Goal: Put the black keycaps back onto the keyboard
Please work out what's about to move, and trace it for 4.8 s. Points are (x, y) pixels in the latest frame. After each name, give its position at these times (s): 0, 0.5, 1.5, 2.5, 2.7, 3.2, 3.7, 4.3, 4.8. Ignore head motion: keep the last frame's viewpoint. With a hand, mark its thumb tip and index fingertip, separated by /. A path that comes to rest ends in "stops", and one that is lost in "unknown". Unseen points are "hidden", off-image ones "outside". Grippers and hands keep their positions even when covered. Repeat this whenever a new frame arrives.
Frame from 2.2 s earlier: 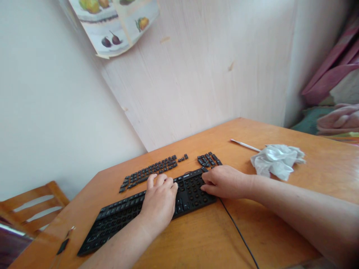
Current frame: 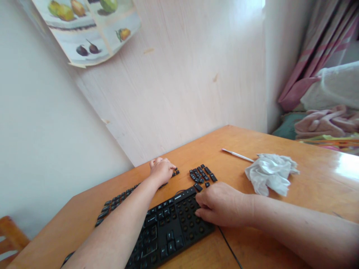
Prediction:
black keycap: (176, 169) (175, 169) (169, 186) (172, 207) (172, 207) (173, 209) stops
left hand: (173, 169)/(177, 170) (176, 169)/(176, 168) (168, 187)/(168, 186) (171, 209)/(172, 208) (170, 209)/(171, 208) (172, 209)/(172, 210) (172, 210)/(173, 211) (172, 210)/(175, 215) (175, 217)/(177, 218)

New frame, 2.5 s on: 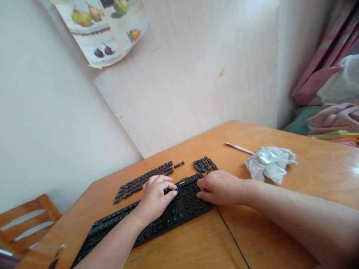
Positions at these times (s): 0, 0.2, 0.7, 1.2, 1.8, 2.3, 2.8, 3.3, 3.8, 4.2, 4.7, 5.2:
left hand: (175, 192)/(176, 191) (175, 191)/(176, 191) (176, 192)/(177, 193) (176, 193)/(177, 194) (177, 192)/(179, 196) (179, 197)/(181, 199) (182, 198)/(182, 196) (176, 193)/(178, 194) (173, 189)/(175, 189) (175, 192)/(176, 192) stops

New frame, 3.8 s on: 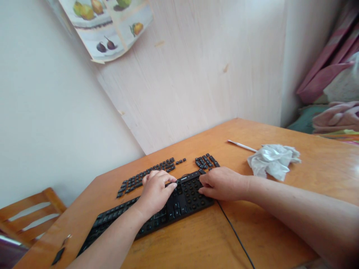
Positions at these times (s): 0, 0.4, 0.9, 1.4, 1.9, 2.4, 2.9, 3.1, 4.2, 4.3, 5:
left hand: (175, 184)/(176, 185) (177, 187)/(178, 187) (177, 187)/(178, 187) (178, 188)/(179, 188) (176, 186)/(181, 189) (171, 191)/(181, 191) (168, 188)/(179, 187) (170, 191)/(181, 189) (165, 192)/(175, 189) (164, 192)/(175, 186) (166, 193)/(178, 187)

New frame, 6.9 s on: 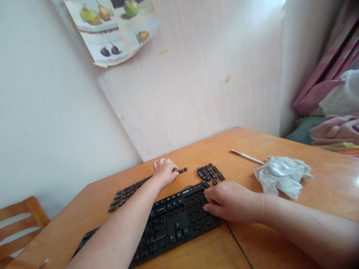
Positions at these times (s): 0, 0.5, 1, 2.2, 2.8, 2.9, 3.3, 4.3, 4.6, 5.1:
black keycap: (178, 171) (178, 171) (168, 179) (171, 212) hidden hidden hidden hidden hidden hidden
left hand: (177, 173)/(178, 172) (177, 172)/(177, 173) (169, 181)/(169, 180) (170, 215)/(170, 215) (166, 221)/(173, 220) (166, 224)/(174, 219) (161, 225)/(172, 214) (157, 209)/(164, 201) (167, 182)/(169, 181) (180, 172)/(180, 171)

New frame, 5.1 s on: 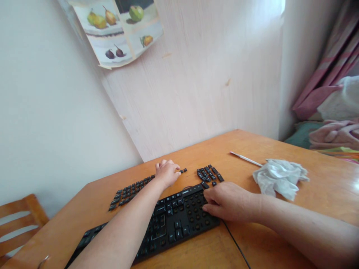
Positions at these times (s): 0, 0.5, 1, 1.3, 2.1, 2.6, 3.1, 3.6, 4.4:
black keycap: (182, 171) (181, 171) (170, 187) (169, 208) (175, 211) hidden hidden hidden hidden
left hand: (180, 173)/(180, 171) (180, 172)/(180, 172) (169, 188)/(170, 187) (169, 208)/(171, 206) (174, 211)/(175, 212) (176, 212)/(178, 218) (173, 222)/(178, 216) (162, 220)/(175, 212) (164, 204)/(172, 198)

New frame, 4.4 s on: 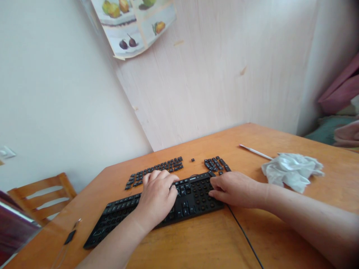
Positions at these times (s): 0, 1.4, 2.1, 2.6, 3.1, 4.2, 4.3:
black keycap: (192, 160) (192, 160) (183, 181) (187, 190) (188, 190) hidden hidden
left hand: (172, 187)/(180, 183) (191, 160)/(190, 162) (183, 182)/(183, 182) (187, 192)/(187, 192) (188, 191)/(186, 196) (189, 201)/(188, 203) (188, 201)/(188, 203)

